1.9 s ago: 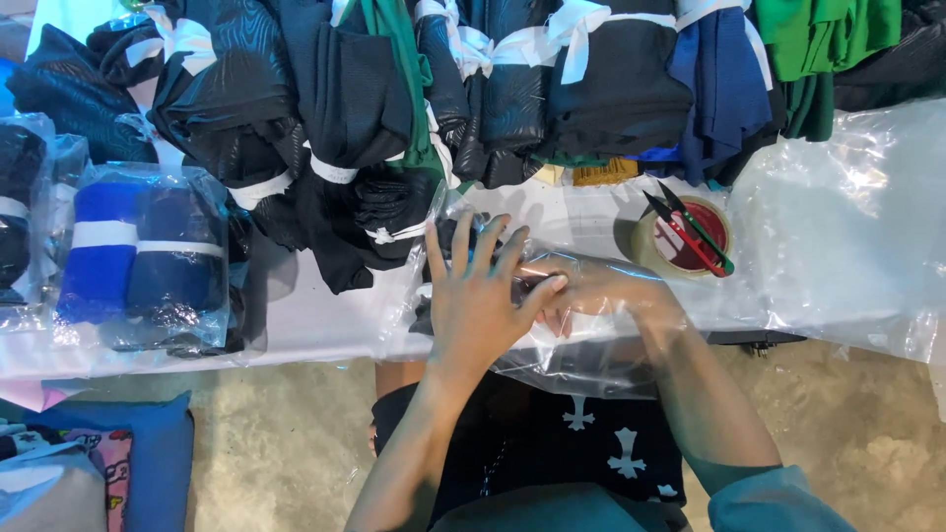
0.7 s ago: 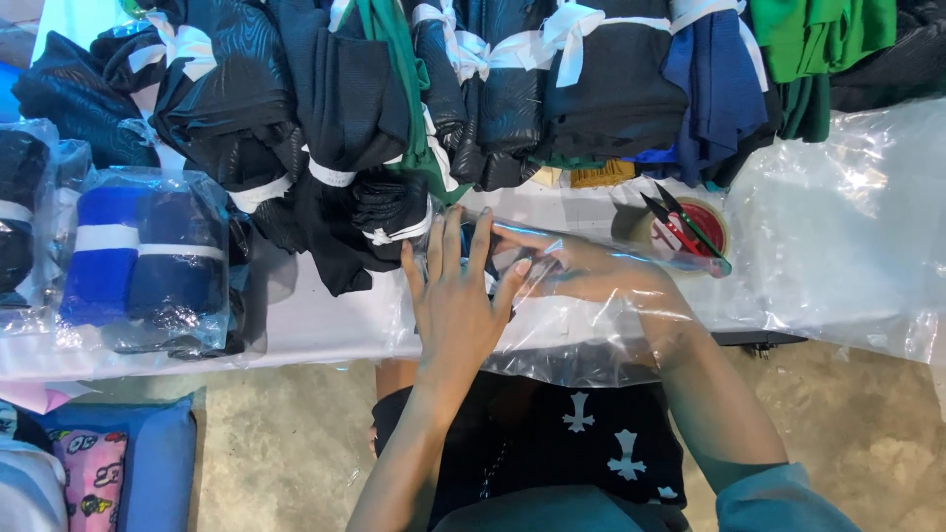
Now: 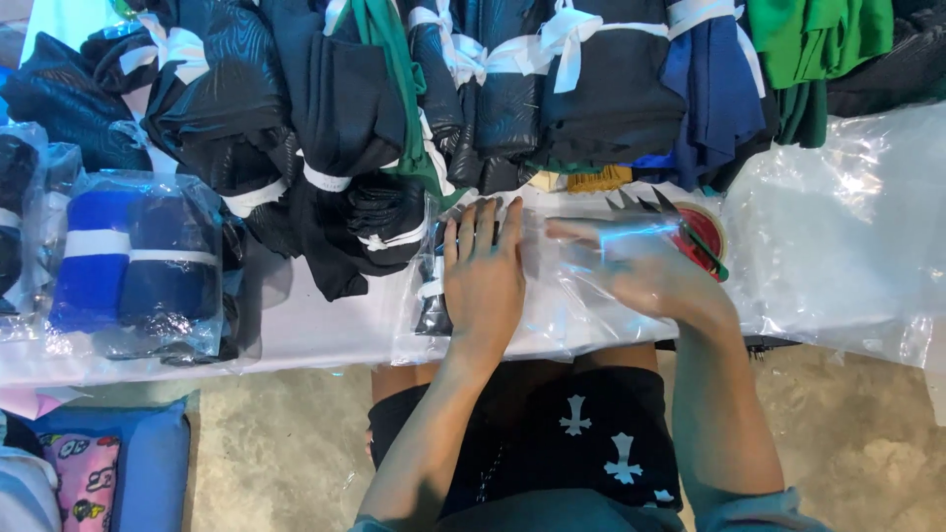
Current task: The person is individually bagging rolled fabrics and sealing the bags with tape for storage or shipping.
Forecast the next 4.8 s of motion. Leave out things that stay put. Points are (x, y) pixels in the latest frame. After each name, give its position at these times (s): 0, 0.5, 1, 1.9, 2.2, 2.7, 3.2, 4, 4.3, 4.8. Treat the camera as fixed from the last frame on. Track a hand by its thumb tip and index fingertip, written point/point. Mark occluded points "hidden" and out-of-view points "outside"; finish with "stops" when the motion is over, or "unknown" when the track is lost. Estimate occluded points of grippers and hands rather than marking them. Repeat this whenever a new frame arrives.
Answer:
black patterned fabric roll with white ribbon: (511, 62) (511, 62) (511, 62) (511, 62) (511, 62) (511, 62) (509, 69) (516, 118) (515, 121) (595, 206)
left hand: (513, 237)/(519, 197) (518, 264)/(510, 227) (582, 272)/(546, 232) (503, 238)/(515, 213) (503, 182)/(495, 151) (526, 130)/(488, 97) (501, 127)/(498, 124) (524, 150)/(491, 103) (483, 141)/(467, 96) (558, 182)/(549, 134)
right hand: (569, 265)/(552, 233) (537, 251)/(518, 225) (577, 247)/(554, 215) (538, 257)/(528, 224) (534, 213)/(536, 136) (533, 210)/(540, 131) (534, 205)/(515, 147) (518, 190)/(536, 208) (510, 169)/(536, 124) (543, 202)/(566, 243)

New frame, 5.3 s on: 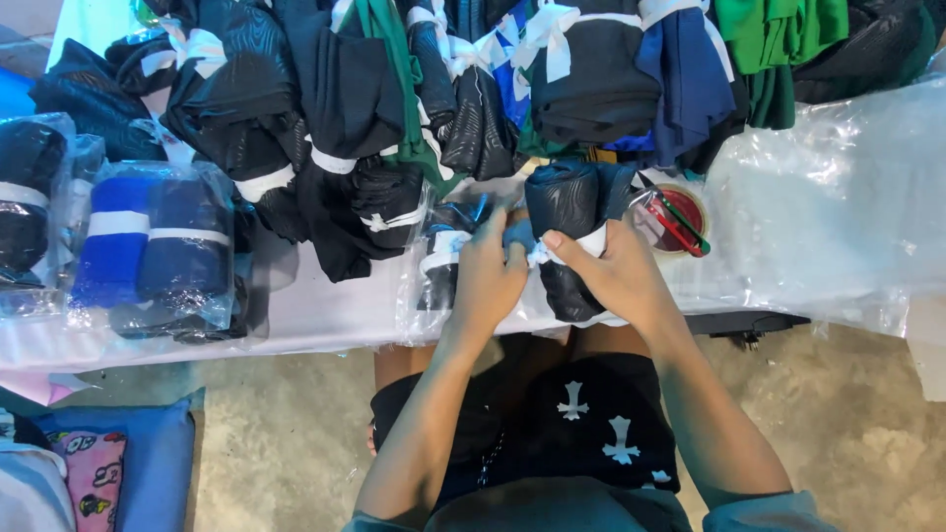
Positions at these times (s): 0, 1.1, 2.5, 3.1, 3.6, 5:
black patterned fabric roll with white ribbon: (573, 244) (607, 239) (608, 206) (611, 182) (572, 211) (560, 239)
left hand: (519, 242)/(512, 206) (568, 256)/(549, 242) (536, 237)/(520, 210) (541, 229)/(527, 246) (527, 193)/(528, 235) (505, 175)/(519, 190)
right hand: (551, 243)/(568, 220) (622, 205)/(609, 214) (585, 245)/(629, 173) (572, 220)/(624, 155) (551, 226)/(580, 214) (570, 232)/(567, 236)

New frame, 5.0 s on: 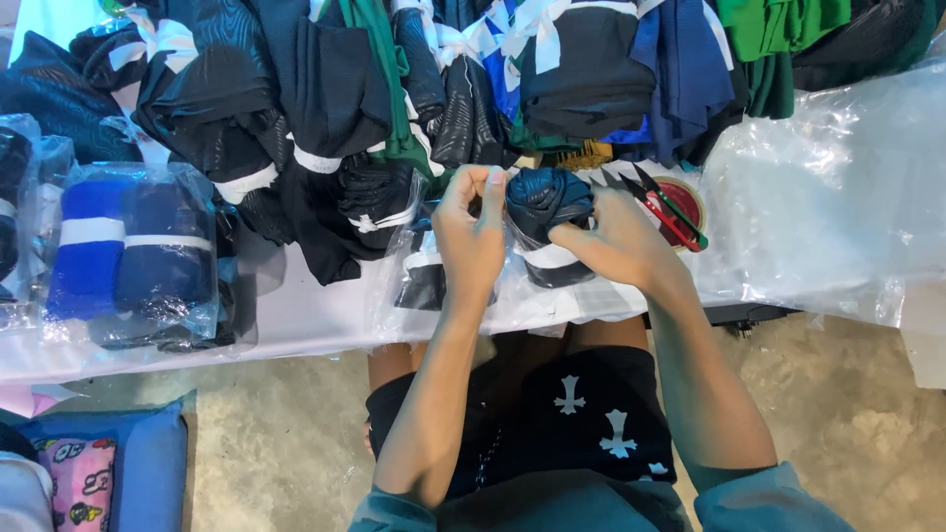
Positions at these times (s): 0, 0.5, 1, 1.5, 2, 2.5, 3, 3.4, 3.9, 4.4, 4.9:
clear plastic bag: (510, 266) (513, 262) (515, 260) (516, 259) (516, 259) (515, 258) (515, 254) (519, 253) (521, 252) (535, 253) (531, 250)
black patterned fabric roll with white ribbon: (553, 236) (555, 236) (569, 251) (568, 255) (566, 248) (550, 240) (539, 233) (534, 240) (528, 242) (530, 236) (502, 232)
left hand: (493, 171)/(508, 186) (506, 165)/(519, 179) (526, 171)/(532, 145) (557, 174)/(552, 152) (567, 195)/(554, 221) (578, 230)/(555, 246) (582, 218)/(586, 240) (547, 209)/(556, 195) (594, 242)/(554, 172) (598, 299)/(574, 193) (616, 235)/(596, 203)
right hand: (564, 228)/(560, 232) (573, 229)/(563, 236) (574, 242)/(595, 259) (560, 222)/(597, 246) (569, 238)/(589, 236) (567, 252)/(596, 262) (569, 258)/(584, 263) (575, 265)/(579, 239) (591, 249)/(559, 208) (574, 232)/(564, 183) (599, 258)/(618, 264)

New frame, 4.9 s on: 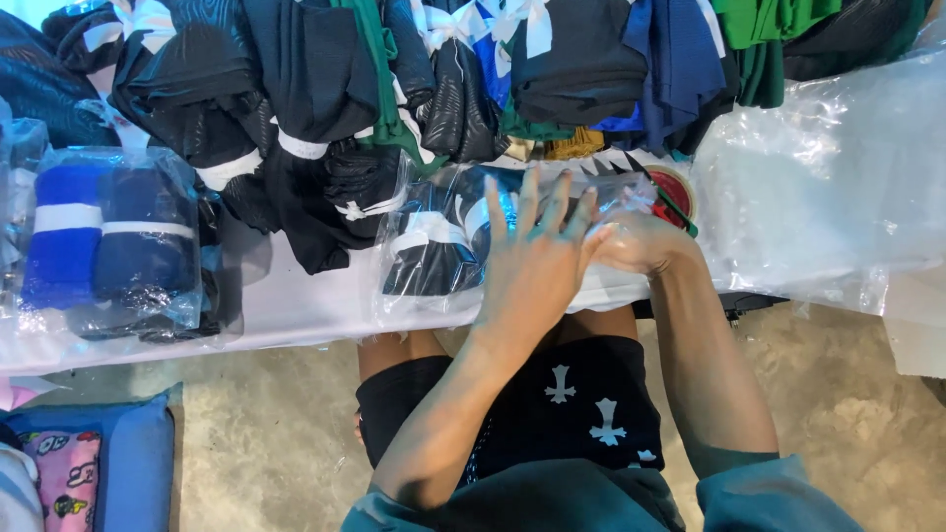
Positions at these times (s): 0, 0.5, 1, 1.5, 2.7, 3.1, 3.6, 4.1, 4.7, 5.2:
left hand: (611, 228)/(591, 195) (630, 253)/(604, 201) (561, 225)/(533, 178) (552, 221)/(545, 185) (529, 211)/(512, 167) (519, 209)/(515, 167) (504, 202)/(512, 148) (509, 181)/(509, 142) (568, 204)/(547, 158) (554, 214)/(514, 165)
right hand: (593, 252)/(612, 258) (576, 257)/(595, 253) (564, 255)/(576, 243) (562, 256)/(571, 237) (516, 243)/(512, 208) (554, 200)/(540, 186) (578, 246)/(559, 244) (553, 268)/(534, 270) (557, 240)/(539, 230) (568, 223)/(553, 200)

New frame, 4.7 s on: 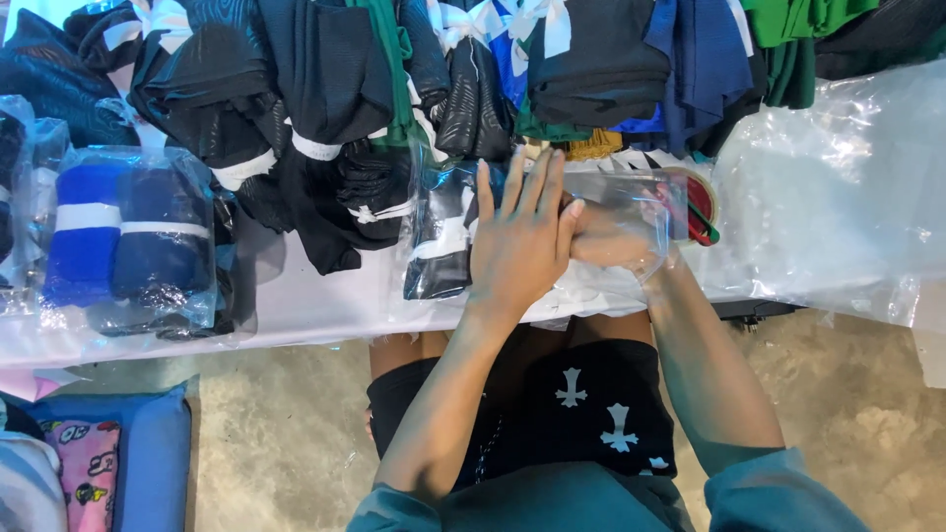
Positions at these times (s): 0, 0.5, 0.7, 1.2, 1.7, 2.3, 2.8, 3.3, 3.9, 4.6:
clear plastic bag: (547, 236) (547, 239) (548, 237) (543, 234) (546, 236) (548, 235) (546, 227) (554, 230) (562, 215) (570, 183)
black patterned fabric roll with white ribbon: (510, 233) (507, 240) (508, 242) (510, 241) (513, 245) (514, 245) (517, 244) (524, 249) (526, 252) (534, 236)
left hand: (581, 202)/(561, 155) (567, 213)/(527, 162) (552, 207)/(548, 148) (554, 206)/(548, 182) (530, 195)/(535, 166) (523, 188)/(532, 152) (528, 181)/(515, 139) (545, 193)/(539, 192) (517, 194)/(495, 206) (499, 190)/(479, 202)
right hand: (569, 238)/(551, 228) (581, 221)/(565, 198) (586, 217)/(573, 189) (589, 210)/(593, 217) (569, 254)/(569, 226) (540, 307)/(557, 240) (560, 265)/(562, 226) (576, 250)/(562, 233) (592, 240)/(590, 271) (581, 226)/(596, 189)

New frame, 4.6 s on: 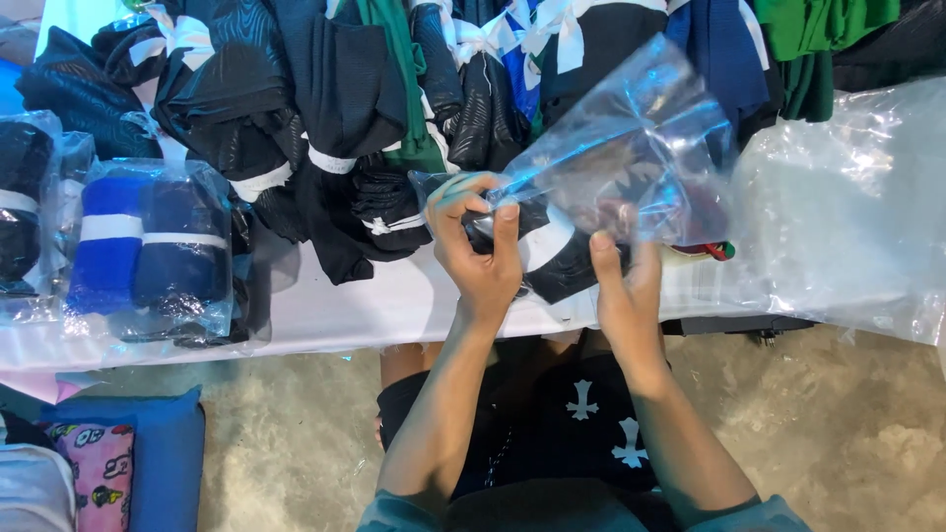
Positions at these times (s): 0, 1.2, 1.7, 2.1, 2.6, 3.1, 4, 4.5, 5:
clear plastic bag: (584, 192) (534, 146) (533, 191) (536, 190) (543, 183) (553, 173) (549, 175) (553, 180) (546, 190)
small black fabric roll with white tie: hidden (517, 263) (528, 288) (525, 296) (522, 297) (526, 293) (524, 280) (538, 281) (540, 290)
black patterned fabric roll with white ribbon: (547, 244) (516, 208) (529, 233) (526, 234) (524, 242) (533, 234) (534, 221) (542, 221) (541, 228)
left hand: (513, 199)/(493, 210) (489, 178)/(387, 110) (504, 205)/(449, 124) (506, 212)/(450, 131) (505, 213)/(445, 120) (462, 175)/(480, 153) (475, 171)/(471, 146) (491, 162)/(470, 124) (471, 136)/(472, 118)
right hand: (594, 235)/(609, 198) (575, 141)/(590, 132) (601, 147)/(614, 163) (601, 126)/(577, 145) (648, 83)/(632, 117) (670, 71)/(658, 82) (663, 90)/(651, 69) (643, 89)/(642, 73) (621, 125)/(685, 48)

